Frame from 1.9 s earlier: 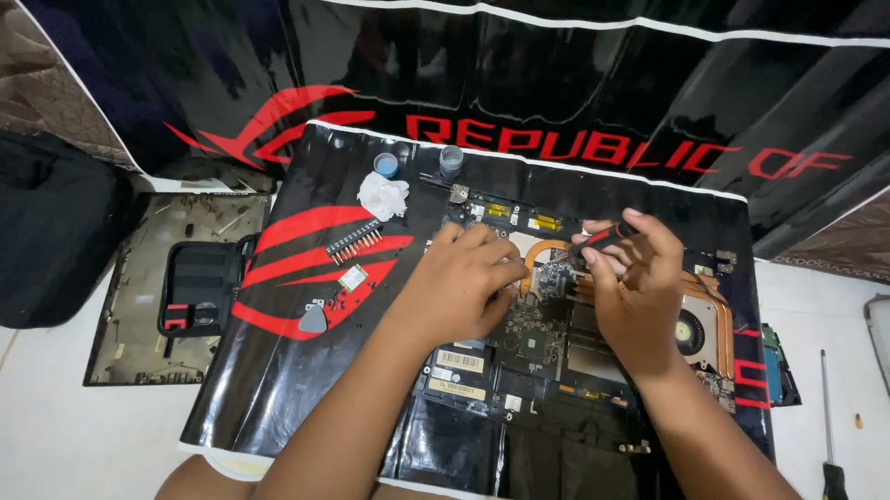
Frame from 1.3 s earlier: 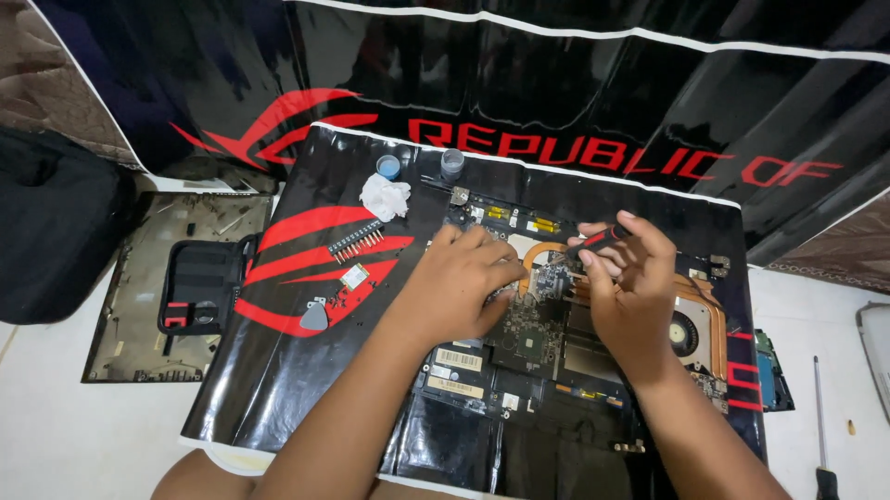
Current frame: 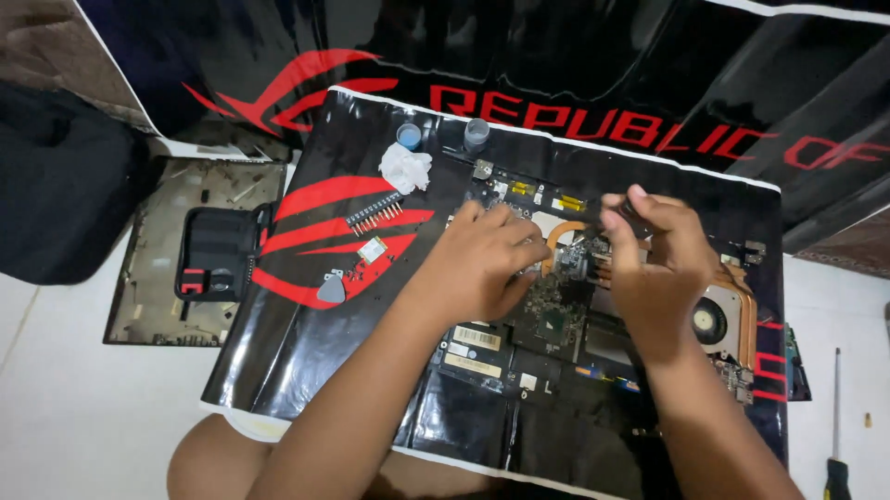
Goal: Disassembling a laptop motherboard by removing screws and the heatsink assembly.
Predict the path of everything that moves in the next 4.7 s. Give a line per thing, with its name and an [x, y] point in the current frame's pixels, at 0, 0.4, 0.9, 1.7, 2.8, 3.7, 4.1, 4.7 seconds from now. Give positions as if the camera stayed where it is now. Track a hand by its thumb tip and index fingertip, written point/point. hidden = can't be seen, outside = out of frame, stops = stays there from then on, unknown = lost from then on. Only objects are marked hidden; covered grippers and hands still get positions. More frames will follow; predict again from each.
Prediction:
red and black precision screwdriver: [606, 225] [606, 221] [610, 217] [617, 214] [615, 220] [614, 223] [618, 221] [613, 206]
right hand: [605, 208]/[634, 194] [623, 215]/[644, 194] [609, 214]/[633, 194] [626, 212]/[643, 188] [621, 211]/[643, 195] [616, 215]/[643, 202] [611, 218]/[642, 191] [601, 222]/[668, 170]

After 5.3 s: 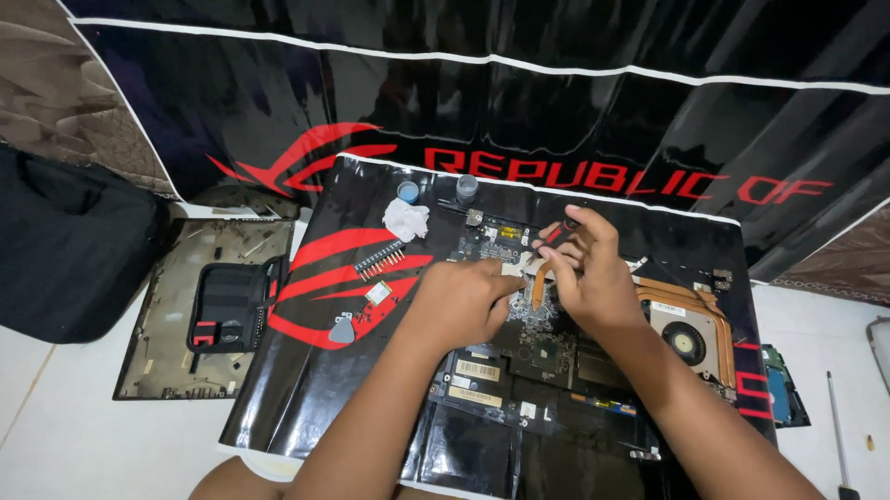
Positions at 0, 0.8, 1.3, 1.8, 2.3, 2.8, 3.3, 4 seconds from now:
red and black precision screwdriver: [552, 237] [552, 241] [544, 243] [539, 239] [542, 249] [542, 254] [547, 243] [547, 240]
left hand: [505, 297]/[516, 286] [505, 298]/[516, 286] [507, 298]/[516, 287] [507, 298]/[520, 285] [506, 293]/[513, 279] [510, 293]/[524, 277] [503, 298]/[515, 286] [497, 280]/[502, 270]
right hand: [549, 251]/[574, 205] [549, 255]/[572, 209] [530, 250]/[550, 219] [524, 248]/[540, 226] [526, 256]/[536, 242] [536, 260]/[539, 253] [549, 243]/[552, 233] [555, 246]/[564, 217]

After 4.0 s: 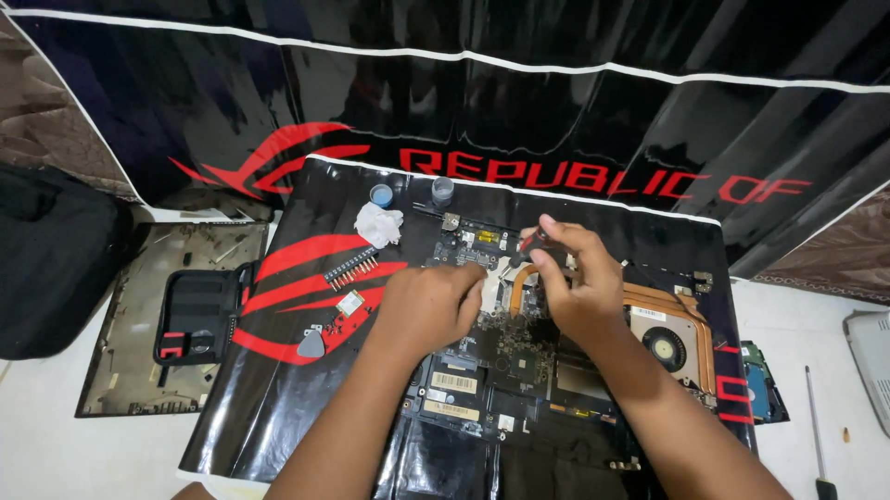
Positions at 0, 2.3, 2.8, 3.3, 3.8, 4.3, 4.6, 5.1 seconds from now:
right hand: [534, 252]/[542, 222] [525, 254]/[540, 229] [522, 251]/[527, 235] [511, 262]/[516, 233] [517, 261]/[532, 235] [515, 260]/[519, 233] [517, 265]/[526, 228] [516, 265]/[524, 237]

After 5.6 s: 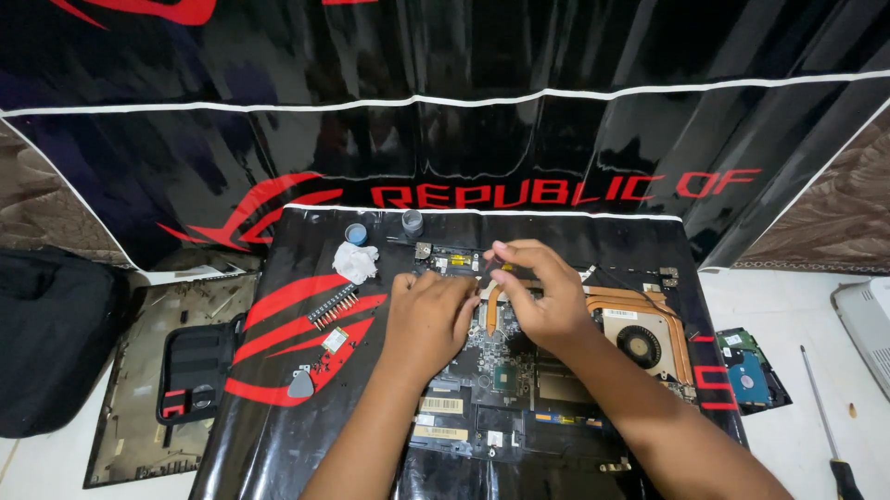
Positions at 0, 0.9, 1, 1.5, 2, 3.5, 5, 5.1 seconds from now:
red and black precision screwdriver: [489, 271] [484, 271] [484, 273] [485, 271] [483, 278] [635, 211] [656, 276] [658, 276]
left hand: [473, 301]/[476, 286] [469, 299]/[474, 286] [466, 295]/[473, 285] [453, 301]/[464, 281] [458, 314]/[454, 309] [457, 332]/[463, 281] [451, 336]/[459, 271] [452, 336]/[460, 272]
right hand: [493, 271]/[494, 247] [484, 282]/[488, 248] [478, 287]/[490, 250] [478, 286]/[487, 241] [475, 288]/[483, 252] [642, 216]/[695, 164] [633, 324]/[638, 287] [629, 366]/[641, 286]

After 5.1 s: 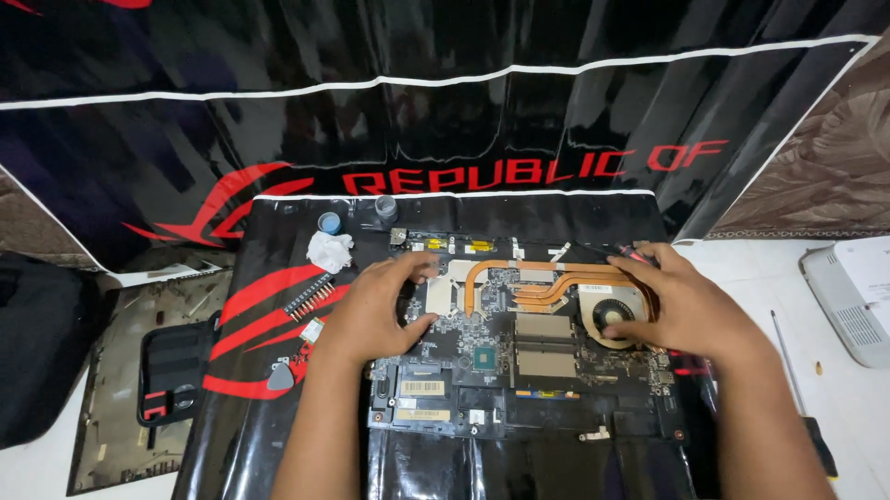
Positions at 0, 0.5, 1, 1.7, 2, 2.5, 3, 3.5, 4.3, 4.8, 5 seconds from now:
red and black precision screwdriver: [630, 253] [615, 251] [614, 250] [477, 266] [471, 275] [470, 279] [457, 290] [446, 293] [448, 289] hidden hidden
right hand: [604, 341]/[614, 263] [622, 354]/[619, 261] [626, 346]/[618, 256] [472, 272]/[492, 217] [467, 283]/[485, 235] [465, 289]/[479, 246] [446, 302]/[454, 272] [435, 311]/[441, 284] [440, 288]/[465, 272] [460, 299]/[476, 287] [459, 303]/[440, 280]

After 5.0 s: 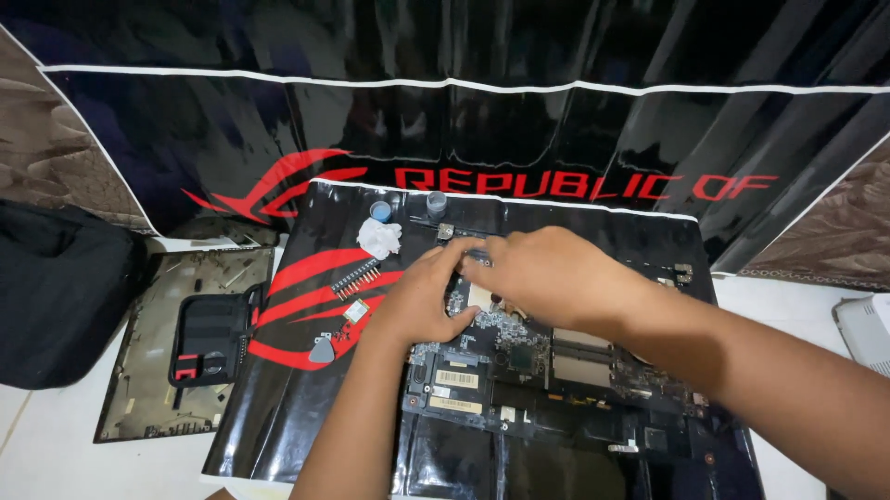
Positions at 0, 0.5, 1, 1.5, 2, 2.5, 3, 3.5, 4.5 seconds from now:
right hand: [505, 297]/[488, 272] [501, 294]/[518, 278] [491, 293]/[473, 268] [489, 293]/[504, 269] [485, 293]/[483, 266] [488, 291]/[489, 262] [496, 288]/[488, 258] [498, 293]/[487, 257] [483, 310]/[469, 269]

